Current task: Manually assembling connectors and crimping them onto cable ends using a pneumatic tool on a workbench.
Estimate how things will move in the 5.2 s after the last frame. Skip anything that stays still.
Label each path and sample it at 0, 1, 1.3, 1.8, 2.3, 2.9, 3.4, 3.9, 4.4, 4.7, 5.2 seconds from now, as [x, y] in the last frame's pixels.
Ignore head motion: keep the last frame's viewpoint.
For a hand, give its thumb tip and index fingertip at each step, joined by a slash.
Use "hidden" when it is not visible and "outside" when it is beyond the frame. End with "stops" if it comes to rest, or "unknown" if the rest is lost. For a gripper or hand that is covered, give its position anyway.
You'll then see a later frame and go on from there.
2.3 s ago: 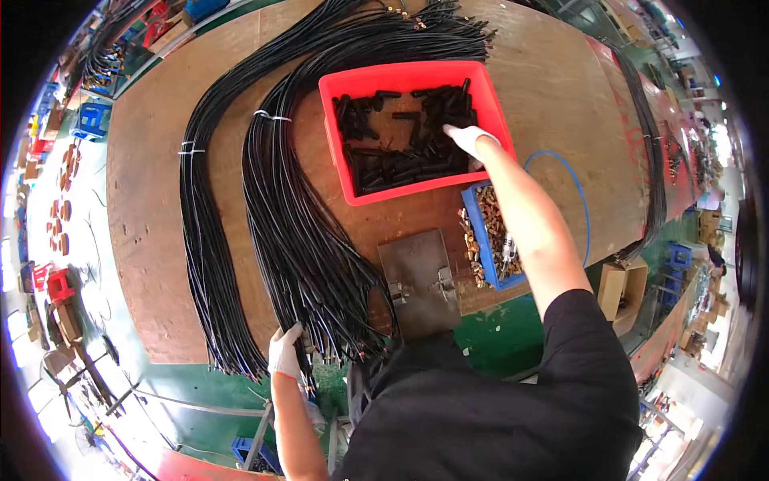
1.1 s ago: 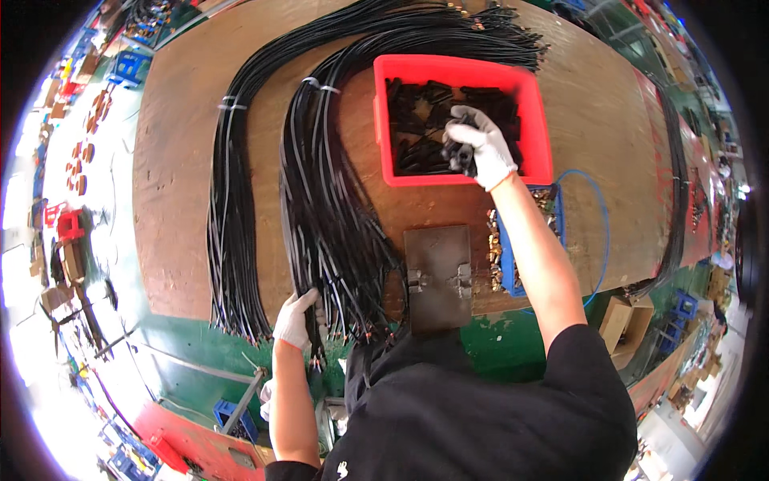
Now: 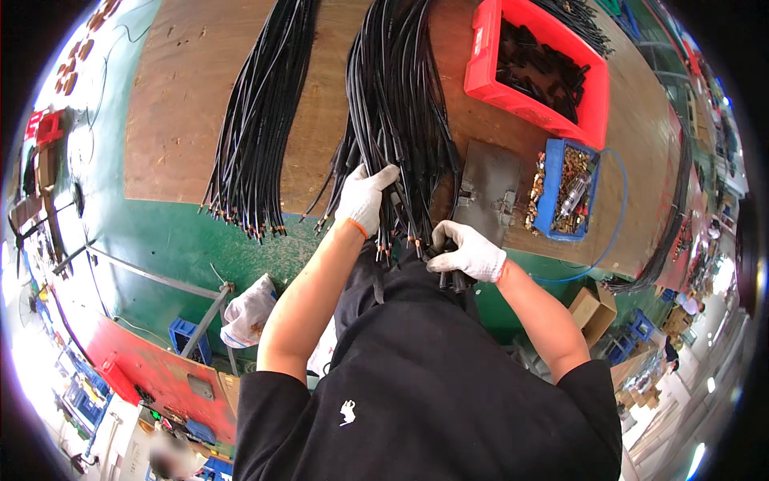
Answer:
black cable bundle with sleeves: [394, 102] [396, 103] [395, 98] [391, 95] [384, 83] [393, 91] [391, 101] [395, 102] [395, 97] [388, 97] [386, 93]
handful of black rubber sleeves: [452, 267] [440, 276] [441, 260] [387, 169] [382, 164] [389, 191] [420, 241] [424, 269] [417, 256] [383, 203] [370, 213]
left hand: [395, 167]/[392, 168] [400, 168]/[395, 167] [399, 171]/[393, 169] [353, 171]/[353, 176] [361, 159]/[365, 172] [366, 168]/[369, 172] [360, 175]/[362, 173] [378, 175]/[376, 174] [383, 172]/[380, 173] [352, 171]/[353, 178] [353, 157]/[350, 165]
right hand: [431, 268]/[437, 247] [423, 269]/[431, 258] [423, 247]/[430, 237] [371, 148]/[375, 146] [380, 140]/[387, 133] [371, 162]/[367, 166] [397, 236]/[396, 225] [404, 268]/[404, 246] [393, 243]/[390, 246] [363, 191]/[362, 192] [353, 196]/[350, 197]

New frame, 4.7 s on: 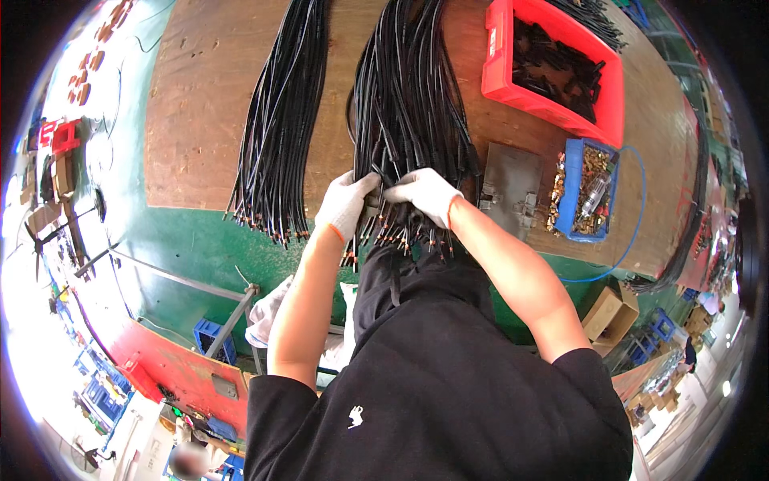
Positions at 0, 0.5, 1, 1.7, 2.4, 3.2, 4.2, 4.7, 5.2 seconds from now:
handful of black rubber sleeves: [406, 208] [394, 218] [395, 202] [389, 170] [405, 189] [428, 231] [442, 260] [419, 222] [400, 161]
left hand: [375, 176]/[376, 184] [376, 162]/[373, 170] [384, 178]/[376, 172] [379, 208]/[375, 187] [393, 181]/[394, 177] [387, 190]/[387, 185] [407, 182]/[406, 183] [408, 184]/[405, 190] [376, 175]/[383, 187]
right hand: [386, 196]/[386, 197] [377, 201]/[374, 202] [376, 179]/[371, 182] [381, 144]/[381, 145] [396, 152]/[399, 159] [413, 242]/[418, 218] [434, 273]/[429, 256] [408, 226]/[408, 222] [382, 139]/[392, 148]

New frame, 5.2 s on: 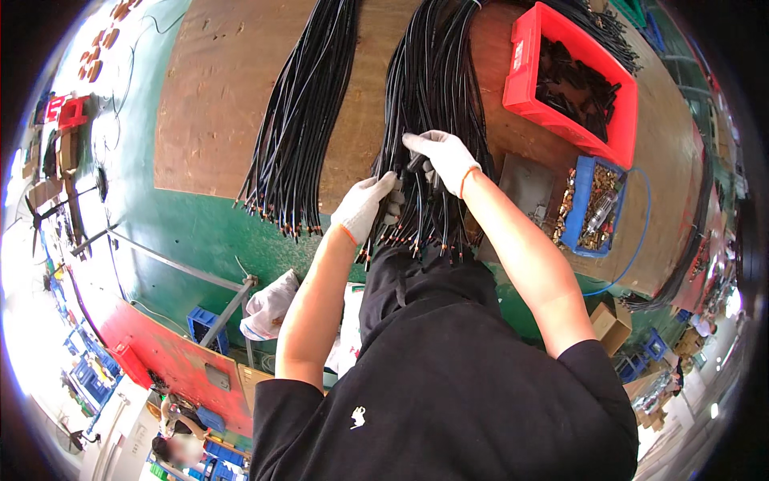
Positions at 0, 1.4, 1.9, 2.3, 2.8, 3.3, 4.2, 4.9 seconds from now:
handful of black rubber sleeves: [418, 164] [448, 263] [432, 226] [405, 168] [412, 167] [424, 179] [460, 263] [425, 190]
left hand: [394, 175]/[400, 188] [420, 181]/[417, 182] [424, 184]/[421, 187] [397, 183]/[394, 187] [398, 210]/[395, 199] [418, 192]/[415, 194] [431, 181]/[430, 185] [411, 181]/[411, 191]
right hand: [403, 140]/[411, 150] [444, 278]/[440, 253] [425, 232]/[423, 225] [392, 154]/[392, 160] [402, 140]/[400, 145] [420, 154]/[415, 153] [456, 275]/[453, 252] [417, 197]/[420, 194]

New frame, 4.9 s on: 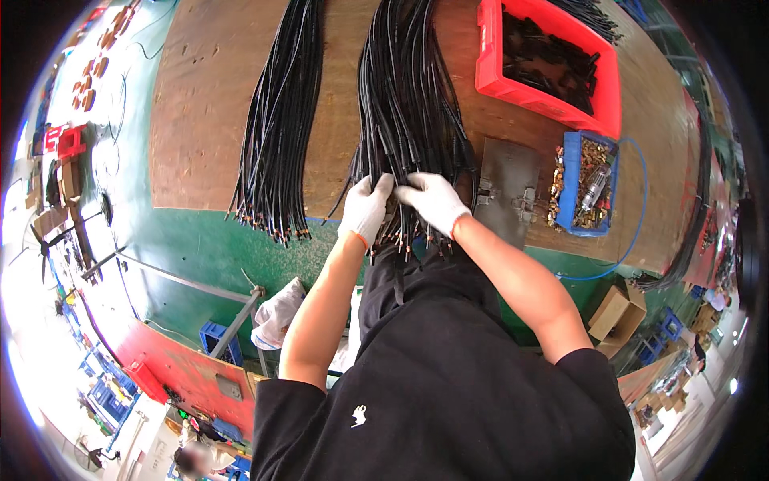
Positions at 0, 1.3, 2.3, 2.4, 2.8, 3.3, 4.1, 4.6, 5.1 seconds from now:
handful of black rubber sleeves: [405, 184] [467, 229] [394, 172] [387, 147] hidden hidden hidden hidden hidden
few black rubber sleeves: hidden hidden hidden hidden hidden hidden [535, 64] [474, 214] [474, 239]
left hand: [389, 176]/[391, 186] [410, 166]/[413, 174] [376, 174]/[379, 190] [370, 173]/[374, 188] [367, 181]/[373, 191] [375, 179]/[380, 188] [387, 173]/[393, 183] [410, 172]/[410, 181] [418, 155]/[420, 164]
right hand: [397, 191]/[402, 189] [469, 241]/[474, 235] [392, 179]/[403, 178] [382, 158]/[393, 156] [458, 104]/[463, 101] [504, 83]/[497, 68] [537, 54]/[530, 53] [473, 215]/[460, 198] [475, 255]/[466, 233]

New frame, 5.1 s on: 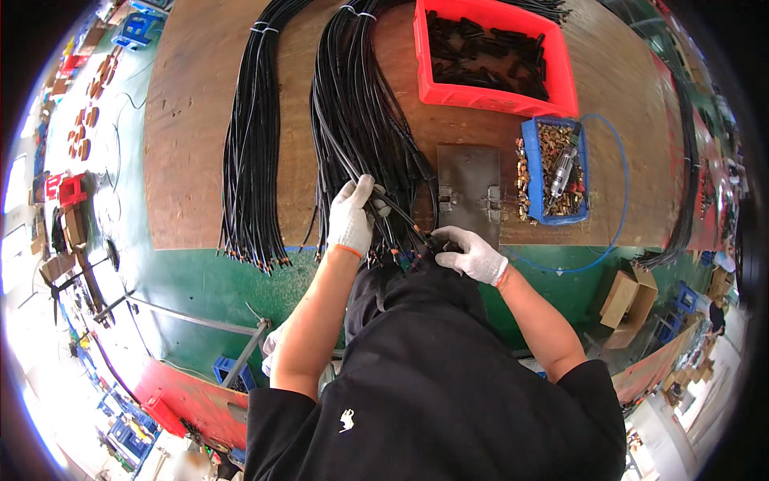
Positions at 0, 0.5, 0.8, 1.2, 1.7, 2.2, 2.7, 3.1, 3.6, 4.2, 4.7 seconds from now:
black cable bundle with sleeves: [361, 123] [357, 124] [356, 125] [343, 122] [352, 124] [354, 125] [354, 129] [345, 126] [363, 134] [364, 137] [360, 145]
few black rubber sleeves: [437, 245] [420, 233] [381, 194] [367, 182] [399, 203] [426, 230] [379, 199] hidden hidden hidden hidden
left hand: [367, 175]/[372, 183] [382, 183]/[382, 189] [355, 190]/[365, 197] [355, 195]/[361, 199] [367, 193]/[378, 198] [355, 177]/[366, 178] [371, 196]/[380, 196] [372, 239]/[359, 228] [361, 208]/[315, 194] [350, 225]/[312, 204] [338, 239]/[306, 225]
right hand: [439, 261]/[431, 241] [419, 243]/[414, 227] [377, 199]/[381, 187] [362, 159]/[359, 149] [396, 211]/[396, 194] [423, 245]/[417, 222] [376, 219]/[379, 202] [381, 150]/[388, 148] [412, 197]/[431, 199] [399, 218]/[414, 221] [432, 218]/[442, 203]

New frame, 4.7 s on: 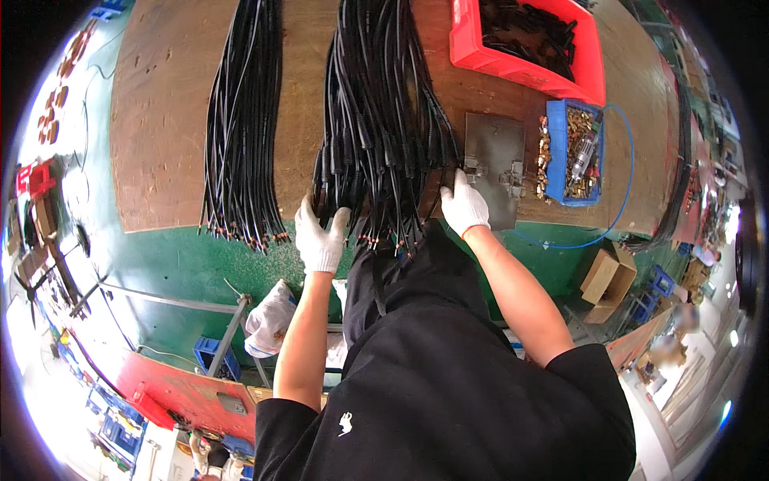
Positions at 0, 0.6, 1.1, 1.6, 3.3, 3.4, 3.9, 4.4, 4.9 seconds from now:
black cable bundle with sleeves: [380, 102] [382, 120] stops
metal fixture plate: [493, 168] [493, 168] [493, 168] [492, 158] [498, 144] stops
left hand: [346, 209]/[306, 193] [345, 276]/[340, 277] [395, 300]/[390, 288] [343, 304]/[341, 297] [367, 238]/[365, 240] [369, 220]/[367, 223] [416, 266]/[416, 261] [432, 218]/[417, 206] [438, 221]/[443, 233]
right hand: [448, 188]/[458, 172] [465, 201]/[464, 182] [478, 218]/[473, 212] [472, 225]/[467, 216] [454, 219]/[449, 210] [451, 219]/[448, 212] [435, 209]/[431, 198] [440, 210]/[435, 203] [437, 211]/[436, 204]

